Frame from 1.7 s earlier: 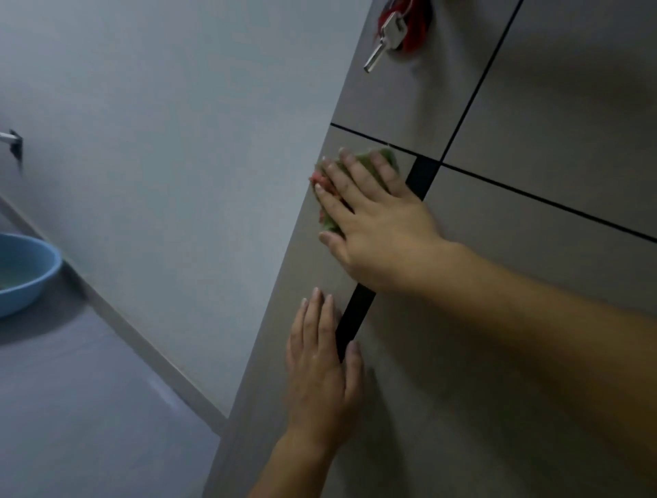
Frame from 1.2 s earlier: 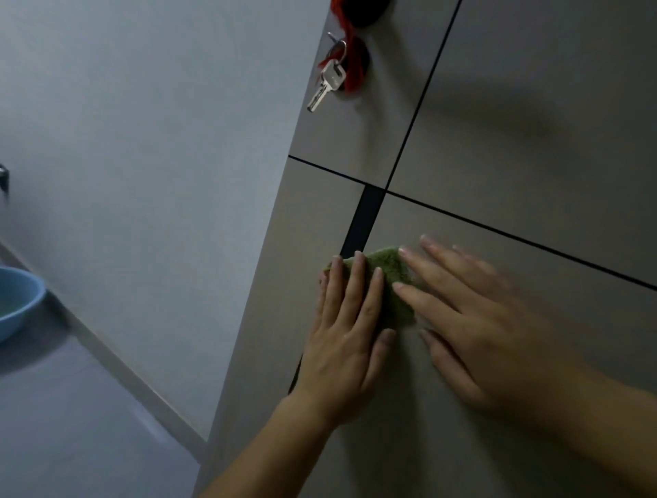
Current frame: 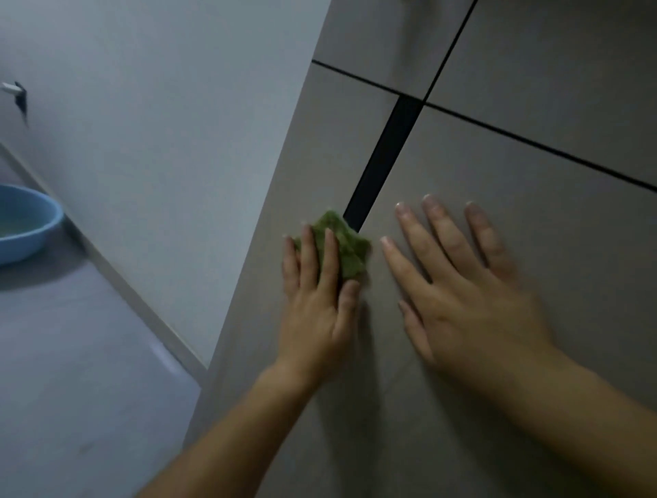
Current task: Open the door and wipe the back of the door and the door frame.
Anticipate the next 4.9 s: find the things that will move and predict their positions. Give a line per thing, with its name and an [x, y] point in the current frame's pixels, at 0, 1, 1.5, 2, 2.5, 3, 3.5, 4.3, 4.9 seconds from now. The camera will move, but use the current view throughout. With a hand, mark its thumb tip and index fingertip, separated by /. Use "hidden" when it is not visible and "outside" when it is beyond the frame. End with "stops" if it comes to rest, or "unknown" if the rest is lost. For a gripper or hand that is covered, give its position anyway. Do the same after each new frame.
green and red cleaning cloth: [331, 249] [267, 283] [283, 351] [274, 372] [234, 357] [230, 387] [237, 441] [202, 447] [223, 484]
left hand: [350, 279]/[322, 230] [292, 303]/[254, 271] [312, 383]/[274, 341] [297, 397]/[265, 357] [251, 376]/[225, 348] [251, 403]/[220, 379] [259, 462]/[229, 433] [221, 447]/[194, 442] [239, 468]/[225, 479]
right hand: [407, 297]/[401, 230] [386, 362]/[381, 301] [339, 393]/[340, 335] [303, 398]/[307, 343] [279, 410]/[284, 359] [276, 417]/[279, 364] [253, 420]/[258, 369] [248, 432]/[254, 389] [252, 441]/[260, 399]

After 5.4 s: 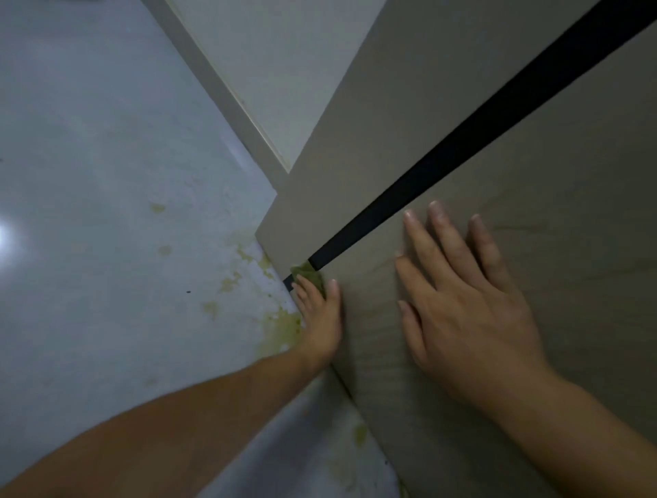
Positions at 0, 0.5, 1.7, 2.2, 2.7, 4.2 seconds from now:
green and red cleaning cloth: [307, 279] [353, 274] [488, 189] [599, 205] outside outside
left hand: [333, 280]/[298, 275] [394, 312]/[344, 264] [516, 248]/[481, 168] [624, 286]/[621, 166] outside unknown
right hand: [404, 296]/[413, 251] [449, 331]/[448, 275] [568, 396]/[574, 315] outside outside outside

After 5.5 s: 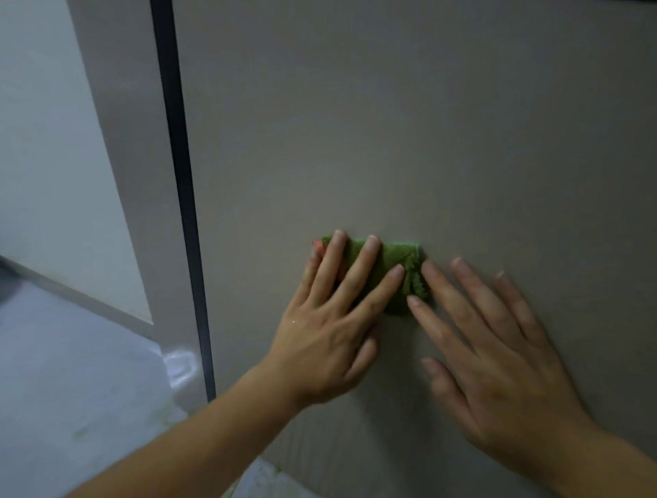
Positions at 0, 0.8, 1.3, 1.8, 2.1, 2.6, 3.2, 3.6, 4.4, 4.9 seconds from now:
green and red cleaning cloth: [372, 273] [338, 364] [335, 403] [325, 420] [312, 410] [292, 444] [243, 433] [266, 452] [279, 357] [322, 331]
left hand: [379, 325]/[393, 258] [370, 399]/[336, 347] [367, 437]/[334, 390] [351, 450]/[316, 409] [341, 430]/[303, 405] [311, 439]/[282, 438] [256, 426]/[241, 428] [274, 435]/[272, 439] [307, 374]/[271, 346] [360, 359]/[330, 312]
right hand: [427, 344]/[416, 285] [373, 379]/[362, 331] [356, 408]/[346, 363] [340, 422]/[331, 378] [332, 433]/[324, 392] [334, 438]/[326, 399] [315, 431]/[304, 390] [315, 432]/[304, 392] [380, 408]/[354, 367] [422, 391]/[397, 342]

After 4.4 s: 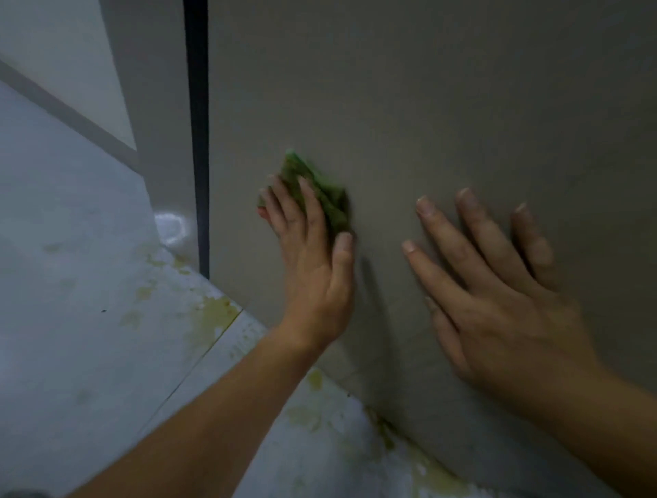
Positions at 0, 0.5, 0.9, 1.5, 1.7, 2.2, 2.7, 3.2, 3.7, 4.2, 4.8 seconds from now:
green and red cleaning cloth: [308, 197] [398, 156] outside [581, 194] outside outside [626, 271] outside outside outside hidden
left hand: [343, 228]/[298, 181] [440, 215]/[424, 124] [624, 104]/outside [532, 276]/outside outside outside [512, 324]/outside [568, 174]/outside [621, 87]/outside [615, 134]/outside outside
right hand: [439, 287]/[419, 229] [533, 274]/[522, 196] [588, 283]/[598, 200] outside outside outside [646, 394]/outside outside outside outside outside

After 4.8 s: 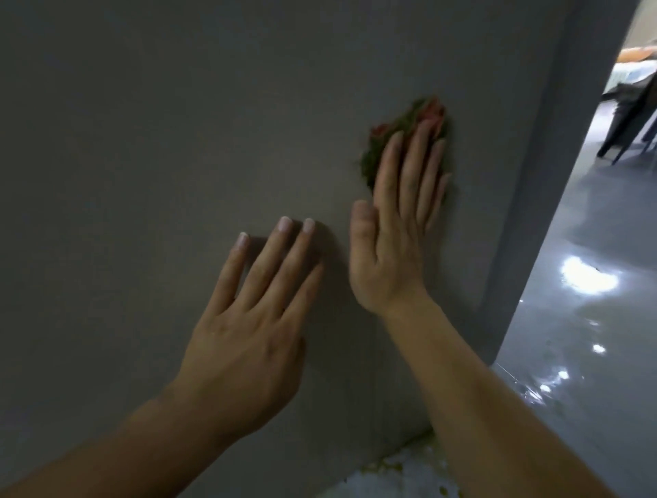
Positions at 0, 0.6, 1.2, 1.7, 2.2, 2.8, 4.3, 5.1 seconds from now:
green and red cleaning cloth: [404, 146] [452, 256] [446, 360] [424, 418] [402, 436] [420, 326] [277, 286] [85, 236]
left hand: [289, 318]/[310, 248] [347, 341]/[364, 277] [364, 396]/[383, 338] [365, 399]/[387, 347] [367, 398]/[389, 347] [318, 372]/[336, 315] [165, 380]/[160, 294] [69, 410]/outside
right hand: [365, 195]/[397, 142] [417, 284]/[450, 251] [430, 354]/[456, 350] [426, 408]/[435, 409] [411, 422]/[409, 423] [381, 343]/[411, 311] [267, 335]/[234, 288] [112, 307]/[16, 253]

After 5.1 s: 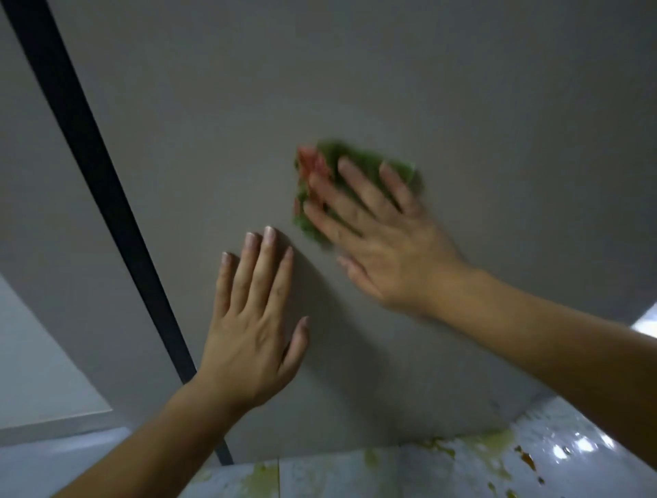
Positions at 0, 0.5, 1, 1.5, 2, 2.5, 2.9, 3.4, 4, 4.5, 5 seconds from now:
green and red cleaning cloth: [349, 190] [436, 317] [441, 384] [455, 402] [462, 279] [416, 421] [412, 434] [399, 414] [414, 402] [400, 365] [403, 285]
left hand: [305, 307]/[280, 242] [374, 363]/[381, 310] [393, 374]/[416, 332] [398, 380]/[424, 337] [387, 354]/[411, 300] [400, 390]/[428, 348] [398, 386]/[429, 347] [384, 389]/[410, 349] [346, 376]/[374, 337] [321, 378]/[345, 334] [306, 381]/[317, 326]
right hand: [341, 244]/[315, 192] [409, 349]/[406, 312] [421, 410]/[429, 378] [429, 413]/[461, 397] [436, 321]/[442, 276] [424, 408]/[435, 405] [433, 417]/[414, 411] [432, 404]/[407, 388] [395, 388]/[425, 389] [376, 393]/[376, 359] [373, 325]/[373, 284]

